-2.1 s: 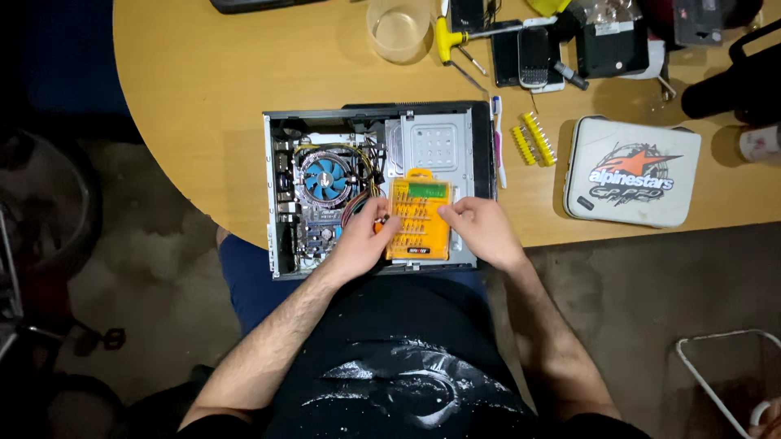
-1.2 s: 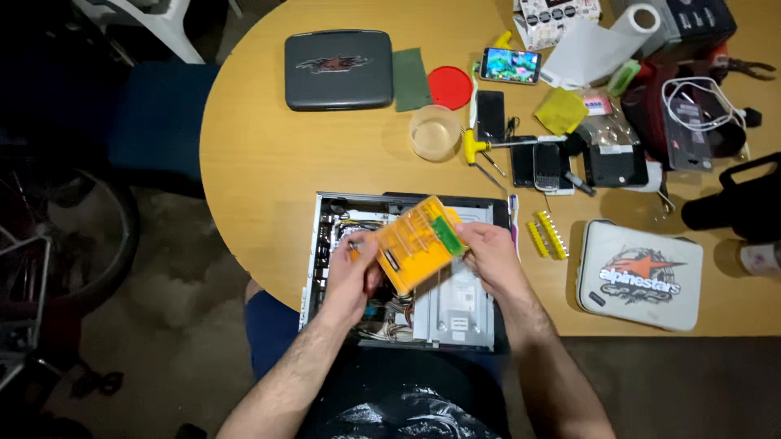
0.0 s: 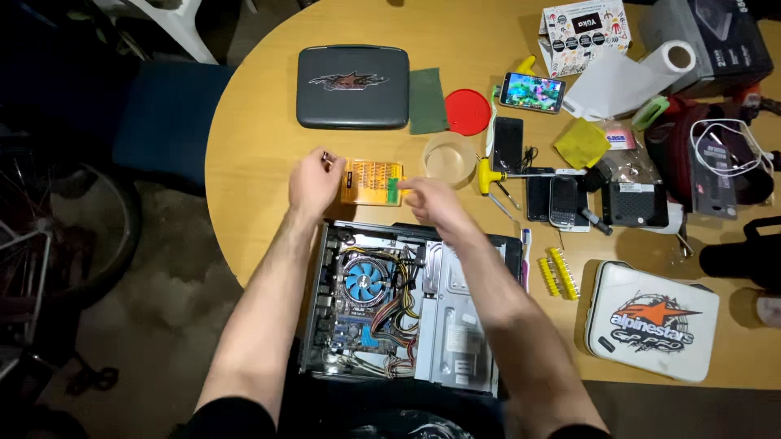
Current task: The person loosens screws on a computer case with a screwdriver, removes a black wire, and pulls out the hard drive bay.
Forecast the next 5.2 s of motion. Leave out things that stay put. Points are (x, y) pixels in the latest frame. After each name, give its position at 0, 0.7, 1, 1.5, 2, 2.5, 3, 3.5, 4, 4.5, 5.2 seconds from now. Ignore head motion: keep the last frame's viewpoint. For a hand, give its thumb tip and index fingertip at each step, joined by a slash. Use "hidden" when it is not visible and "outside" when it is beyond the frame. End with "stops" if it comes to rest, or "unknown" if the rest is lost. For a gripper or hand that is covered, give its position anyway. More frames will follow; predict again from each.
orange-handled screwdriver: (328, 160) (402, 360) (408, 374) (378, 357) (394, 367) (417, 369) (424, 359) (473, 345) (463, 370) (435, 411) (432, 420)
small metal screwdriver bit: hidden hidden hidden hidden hidden (452, 380) (489, 343) (518, 314) (542, 292) stops
left hand: (345, 163)/(339, 166) (425, 355)/(425, 343) (428, 366)/(430, 363) (412, 358)/(412, 351) (431, 372)/(429, 362) (441, 374)/(443, 374) (448, 365)/(451, 363) (492, 355)/(495, 355) (488, 377)/(488, 376) (464, 433)/(436, 427) outside/(426, 434)
right hand: (411, 183)/(398, 186) (461, 335)/(422, 311) (428, 363)/(420, 324) (452, 341)/(442, 324) (441, 367)/(434, 358) (469, 380)/(455, 376) (524, 320)/(531, 302) (535, 291)/(540, 282) (492, 382)/(495, 377) (455, 398)/(451, 398) (448, 403)/(443, 405)

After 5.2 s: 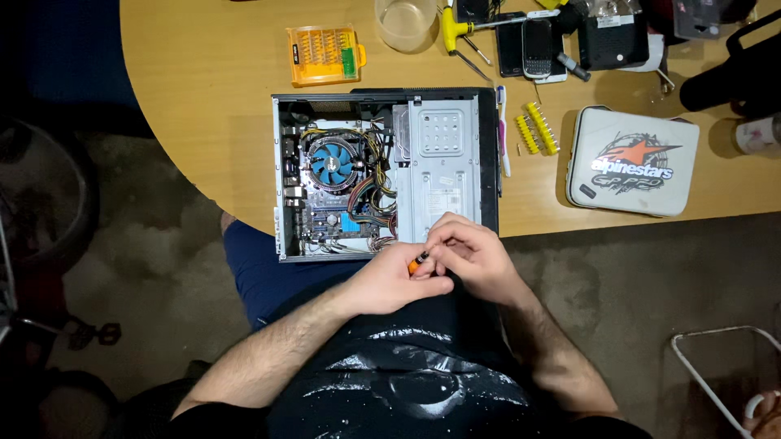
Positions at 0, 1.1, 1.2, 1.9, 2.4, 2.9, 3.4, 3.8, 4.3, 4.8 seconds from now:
orange-handled screwdriver: (416, 263) (440, 169) (452, 163) (451, 99) (423, 88) (429, 75) (432, 75) (426, 76) (409, 76) (395, 77)
left hand: (450, 282)/(412, 276) (412, 154)/(416, 144) (412, 145)/(416, 138) (419, 152)/(416, 139) (409, 117)/(405, 93) (419, 91)/(429, 50) (430, 99)/(433, 75) (424, 95)/(423, 90) (423, 101)/(428, 87) (419, 87)/(404, 85)
right hand: (430, 246)/(427, 250) (456, 180)/(448, 168) (458, 172)/(455, 157) (445, 99)/(446, 94) (418, 86)/(425, 78) (421, 80)/(429, 62) (428, 78)/(421, 58) (425, 75)/(415, 59) (428, 77)/(409, 67) (420, 105)/(423, 97)

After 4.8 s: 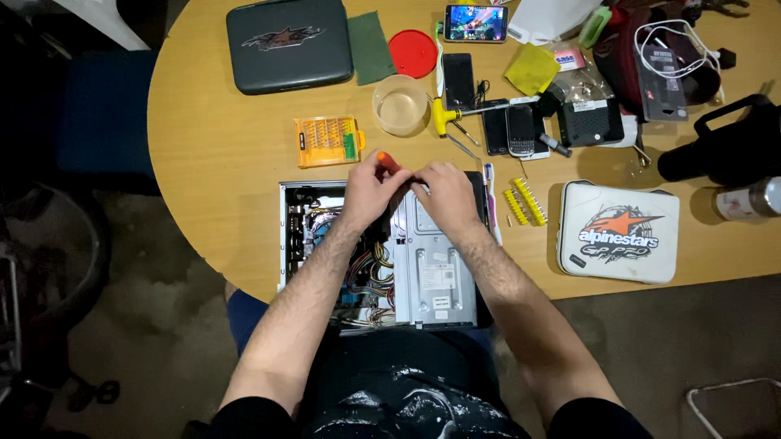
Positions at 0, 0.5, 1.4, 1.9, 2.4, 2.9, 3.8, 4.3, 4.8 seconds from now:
orange-handled screwdriver: (388, 163) (379, 224) (394, 228) (395, 225) (389, 226) (391, 225) (390, 218) (440, 175) (433, 173)
left hand: (410, 172)/(397, 170) (403, 235)/(391, 235) (410, 246)/(399, 246) (407, 246)/(397, 246) (404, 247)/(392, 247) (405, 245)/(393, 246) (401, 235)/(398, 237) (404, 201)/(396, 180) (406, 198)/(395, 182)
right hand: (413, 185)/(415, 178) (410, 184)/(415, 184) (410, 185)/(414, 185) (409, 181)/(417, 183) (414, 184)/(417, 183) (409, 181)/(411, 176) (411, 173)/(410, 170) (432, 180)/(439, 168) (426, 178)/(434, 165)

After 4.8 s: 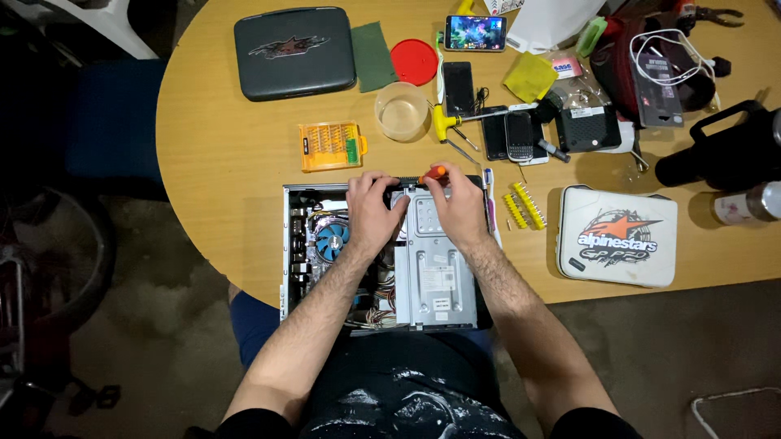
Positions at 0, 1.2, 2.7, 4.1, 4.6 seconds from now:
orange-handled screwdriver: (433, 174) hidden (426, 169) (462, 180) (460, 181)
left hand: (407, 200)/(396, 184) (415, 188)/(414, 182) (413, 196)/(408, 182) (411, 180)/(414, 181) (411, 184)/(419, 188)
right hand: (426, 179)/(433, 167) (408, 185)/(406, 171) (418, 176)/(420, 149) (459, 175)/(466, 166) (457, 177)/(465, 167)

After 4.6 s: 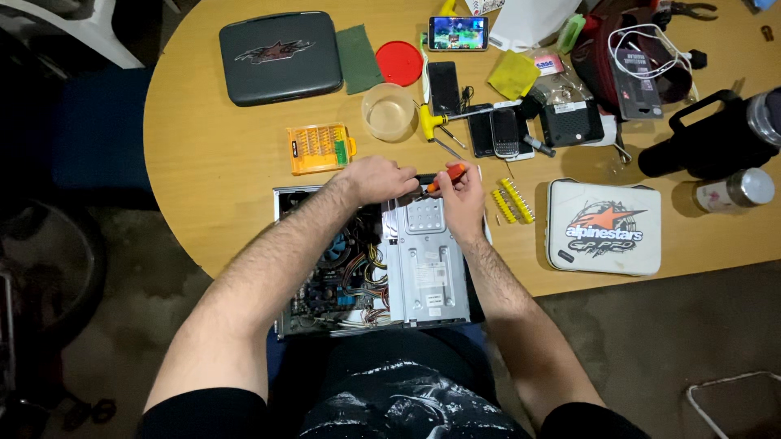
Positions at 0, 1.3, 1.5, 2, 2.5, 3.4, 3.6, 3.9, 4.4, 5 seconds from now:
orange-handled screwdriver: (447, 177) (442, 179) (449, 180) (407, 187) (395, 155) (393, 153) (397, 170) (421, 249) (432, 303) (514, 297)
clear round plastic container: (389, 112) (389, 112) (389, 112) (389, 112) (389, 112) (379, 122) (377, 129) (399, 207) (408, 266) (504, 256)
left hand: (399, 182)/(407, 186) (400, 189)/(400, 186) (404, 188)/(400, 185) (386, 213)/(385, 207) (380, 143)/(385, 130) (386, 149)/(391, 140) (384, 165)/(391, 153) (403, 243)/(412, 235) (405, 274)/(407, 270) (435, 301)/(435, 296)
right hand: (443, 173)/(451, 163) (440, 171)/(447, 164) (446, 168)/(448, 166) (392, 190)/(387, 183) (393, 161)/(392, 144) (393, 156)/(393, 153) (396, 171)/(391, 163) (417, 247)/(406, 242) (424, 299)/(418, 296) (502, 291)/(505, 287)

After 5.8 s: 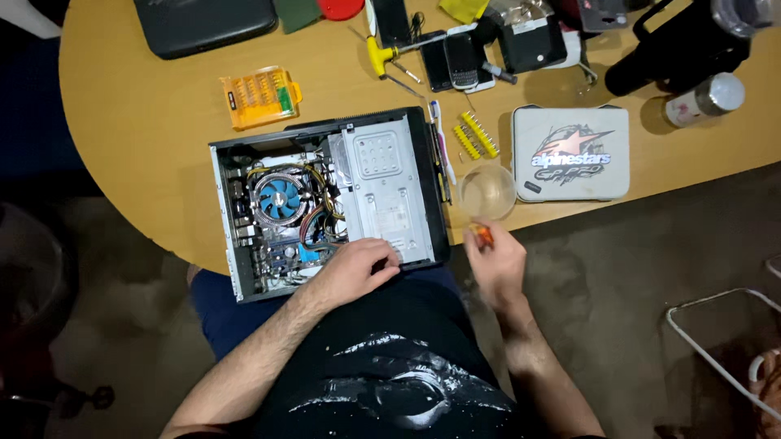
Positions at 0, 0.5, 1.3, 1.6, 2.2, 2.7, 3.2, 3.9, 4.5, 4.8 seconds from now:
orange-handled screwdriver: (483, 234) (448, 217) (451, 219) (441, 220) (404, 247) (400, 266) (373, 271) hidden hidden (384, 273)
left hand: (397, 270)/(393, 267) (397, 280)/(390, 279) (396, 274)/(393, 274) (398, 277)/(385, 280) (351, 252)/(358, 240) (363, 270)/(370, 256) (368, 276)/(376, 266) (374, 272)/(373, 269) (388, 282)/(385, 261) (383, 278)/(376, 272)
right hand: (468, 234)/(472, 223) (423, 225)/(445, 199) (429, 228)/(441, 202) (433, 226)/(424, 217) (394, 253)/(394, 239) (391, 273)/(389, 263) (372, 278)/(382, 270) (370, 271)/(375, 270) (369, 284)/(367, 279) (384, 278)/(367, 271)

